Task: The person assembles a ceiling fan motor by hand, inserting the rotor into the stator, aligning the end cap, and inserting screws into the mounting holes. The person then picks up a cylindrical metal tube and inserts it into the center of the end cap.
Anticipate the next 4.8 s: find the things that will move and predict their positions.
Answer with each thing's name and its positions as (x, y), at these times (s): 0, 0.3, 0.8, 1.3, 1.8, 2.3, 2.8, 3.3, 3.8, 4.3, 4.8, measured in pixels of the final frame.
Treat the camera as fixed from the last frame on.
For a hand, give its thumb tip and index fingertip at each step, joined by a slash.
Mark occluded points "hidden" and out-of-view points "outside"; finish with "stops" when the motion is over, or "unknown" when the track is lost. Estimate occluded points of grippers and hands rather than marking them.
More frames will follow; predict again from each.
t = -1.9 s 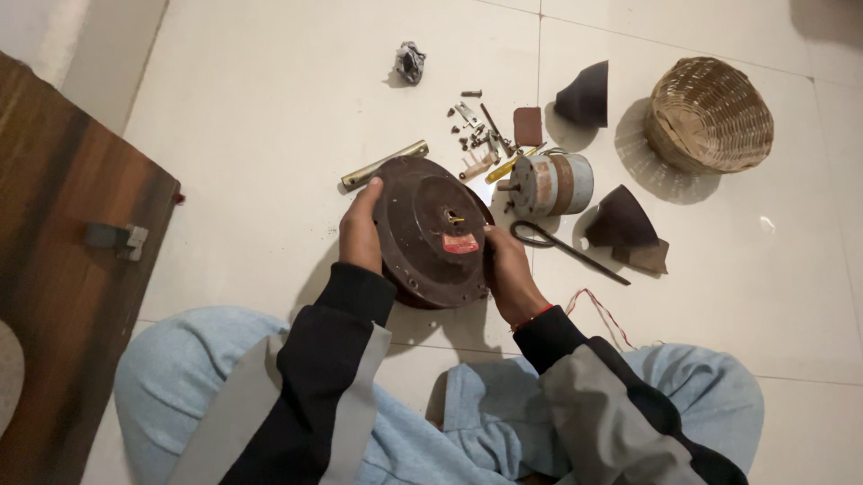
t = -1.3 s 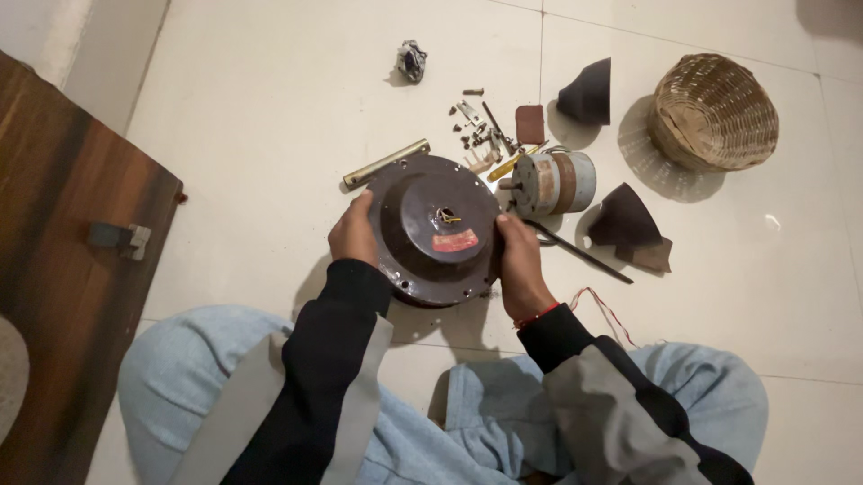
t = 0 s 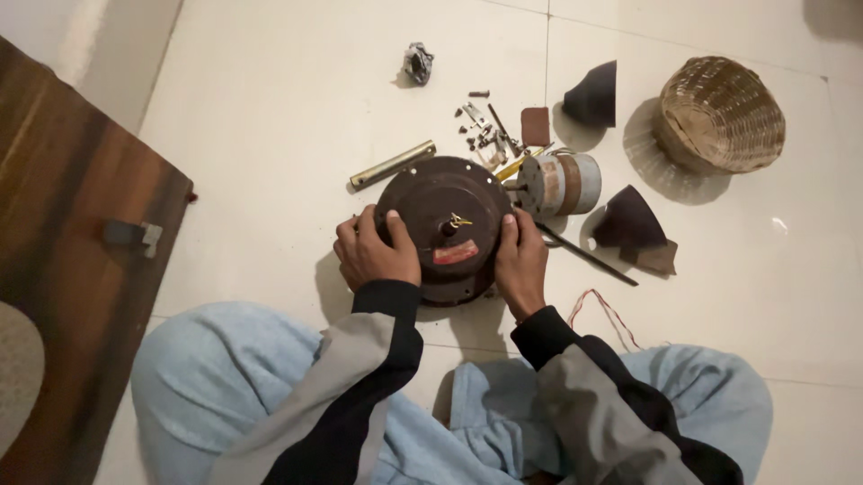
left hand: (394, 216)/(374, 210) (389, 219)/(373, 210) (381, 225)/(370, 211) (380, 224)/(370, 213) (378, 220)/(372, 212) (376, 220)/(365, 209) (379, 223)/(355, 209) (376, 224)/(363, 221) (375, 221)/(372, 227) stops
right hand: (510, 219)/(507, 210) (502, 226)/(505, 210) (498, 236)/(504, 219) (499, 237)/(510, 213) (498, 234)/(508, 216) (498, 233)/(507, 217) (501, 236)/(509, 218) (501, 231)/(495, 219) (498, 228)/(484, 230) (498, 232)/(488, 234) (491, 198)/(490, 216)

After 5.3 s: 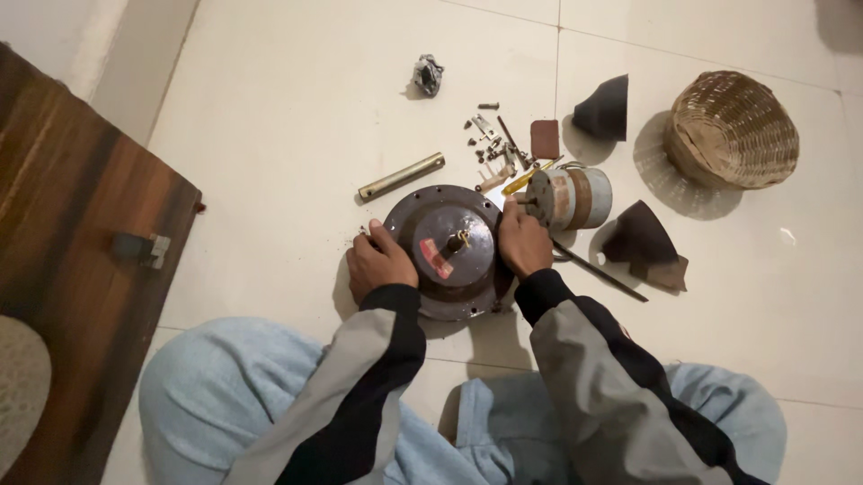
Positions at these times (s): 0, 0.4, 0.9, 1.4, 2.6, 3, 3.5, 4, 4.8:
grey cylindrical motor with brown band: (570, 198) (570, 198) (573, 197) (581, 207) (585, 202) (585, 202) (581, 200) (585, 185) (585, 185)
left hand: (375, 220)/(374, 239) (366, 211)/(378, 234) (372, 208)/(382, 230) (389, 204)/(388, 233) (393, 194)/(392, 221) (409, 199)/(404, 201) (404, 201)/(399, 198) (404, 200)/(396, 195) (455, 285)/(390, 208)
right hand: (511, 198)/(508, 219) (510, 192)/(510, 216) (514, 204)/(513, 229) (513, 208)/(512, 229) (531, 197)/(532, 197) (530, 260)/(525, 251) (508, 234)/(497, 202) (519, 250)/(521, 241) (512, 261)/(512, 252)

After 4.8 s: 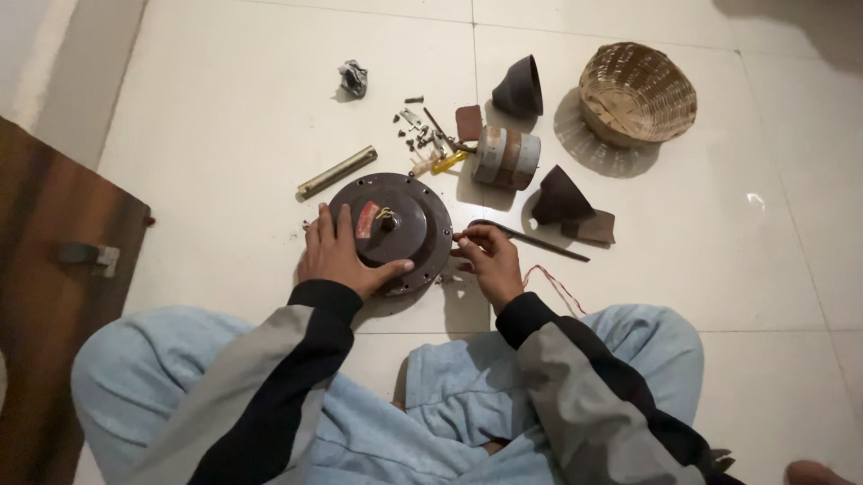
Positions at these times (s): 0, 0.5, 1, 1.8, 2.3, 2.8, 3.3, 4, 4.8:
dark brown fan motor end cap with red label: (387, 233) (386, 237) (385, 237) (394, 220) (395, 220) (400, 222) (393, 230) (384, 237) (383, 243)
left hand: (408, 270)/(339, 207) (392, 235)/(336, 222) (390, 230)/(323, 232) (359, 226)/(321, 229) (368, 196)/(328, 207) (403, 214)/(347, 191) (404, 222)/(353, 203) (387, 224)/(348, 198) (389, 240)/(348, 202)
right hand: (464, 243)/(464, 236) (457, 242)/(453, 243) (457, 240)/(455, 243) (465, 241)/(461, 242) (474, 202)/(463, 219) (438, 221)/(460, 227) (439, 225)/(457, 236) (458, 255)/(452, 260) (457, 247)/(450, 237)

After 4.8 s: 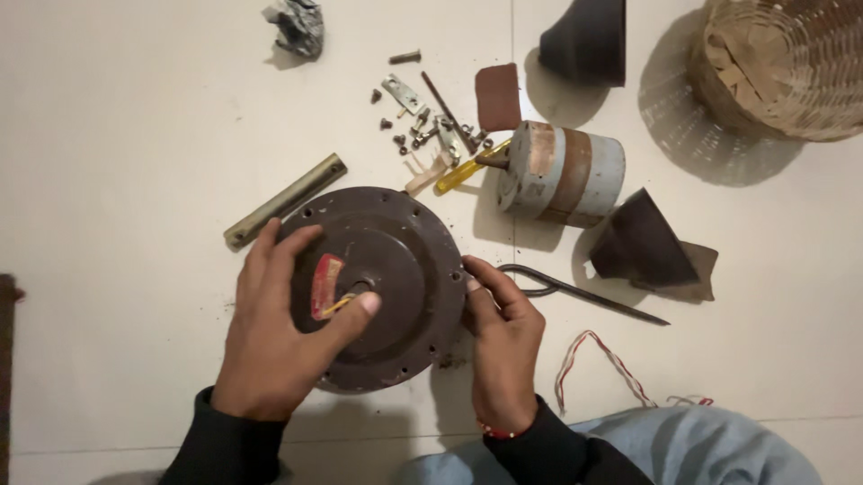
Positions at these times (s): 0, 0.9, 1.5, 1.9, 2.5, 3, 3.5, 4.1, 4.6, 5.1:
dark brown fan motor end cap with red label: (367, 288) (366, 294) (369, 293) (373, 292) (366, 291) (357, 293) (345, 296) (339, 309) (292, 315) (319, 316)
small metal screw: hidden hidden hidden hidden hidden hidden hidden hidden (417, 294) (436, 294)
left hand: (372, 302)/(312, 230) (419, 348)/(300, 238) (425, 344)/(305, 240) (430, 342)/(305, 240) (414, 350)/(300, 241) (411, 342)/(281, 240) (399, 339)/(249, 275) (291, 287)/(241, 245) (178, 283)/(224, 248) (226, 290)/(252, 247)
right hand: (474, 282)/(464, 260) (486, 303)/(472, 291) (485, 274)/(470, 259) (493, 273)/(481, 264) (478, 275)/(464, 262) (477, 268)/(466, 260) (473, 280)/(447, 262) (466, 289)/(439, 279) (415, 299)/(378, 277) (433, 301)/(400, 275)

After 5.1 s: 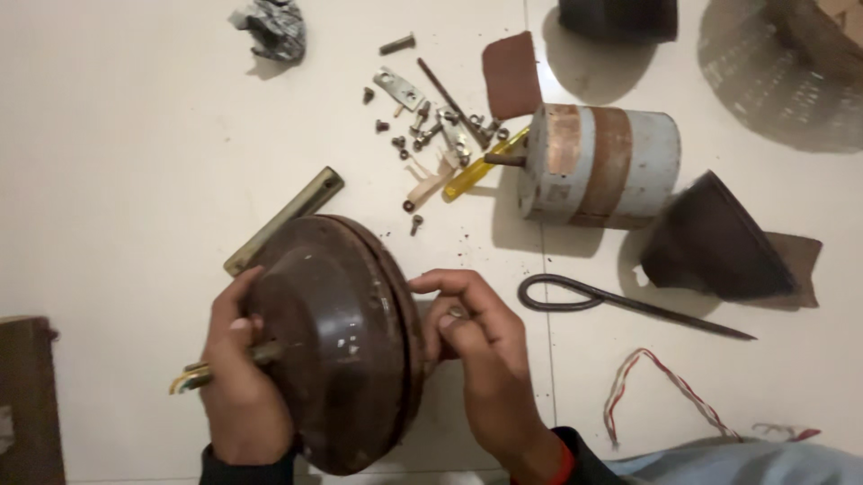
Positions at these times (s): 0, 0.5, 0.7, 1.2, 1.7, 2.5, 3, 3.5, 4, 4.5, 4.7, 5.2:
dark brown fan motor end cap with red label: (330, 344) (344, 345) (346, 344) (363, 338) (387, 339) (393, 338) (395, 332) (400, 325) (401, 313) (395, 320) (392, 323) (380, 336)
small metal screw: (456, 313) hidden hidden hidden hidden hidden hidden hidden hidden hidden (524, 238) (530, 249)
left hand: (233, 322)/(262, 271) (258, 320)/(236, 268) (257, 324)/(231, 280) (302, 331)/(260, 294) (355, 323)/(281, 284) (369, 319)/(281, 282) (378, 311)/(302, 277) (385, 306)/(309, 275) (390, 292)/(313, 266) (399, 291)/(314, 269) (398, 296)/(311, 271) (381, 313)/(292, 280)
right hand: (452, 321)/(414, 292) (432, 303)/(429, 331) (436, 303)/(438, 336) (485, 286)/(469, 317) (503, 317)/(505, 314) (501, 319)/(510, 312) (502, 310)/(503, 301) (509, 302)/(515, 309) (507, 288)/(517, 294) (552, 261)/(525, 266) (533, 255)/(511, 230) (528, 263)/(525, 233)

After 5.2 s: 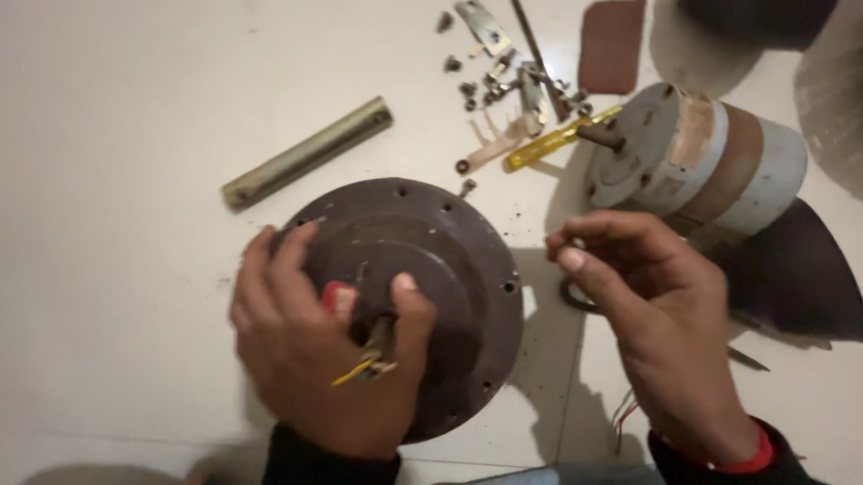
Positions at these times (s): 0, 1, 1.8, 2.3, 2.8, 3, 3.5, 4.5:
small metal screw: (577, 244) (536, 288) (513, 296) (512, 287) (511, 278) (511, 278) (504, 269) (506, 279)
left hand: (401, 284)/(303, 227) (403, 291)/(288, 232) (410, 290)/(287, 231) (411, 292)/(287, 233) (407, 301)/(288, 247) (449, 278)/(299, 177) (501, 186)/(478, 114) (502, 256)/(463, 225)
right hand: (573, 258)/(572, 226) (537, 306)/(542, 284) (518, 317)/(523, 286) (518, 305)/(525, 283) (514, 293)/(525, 292) (514, 290)/(522, 286) (507, 278)/(516, 264) (515, 297)/(518, 275)

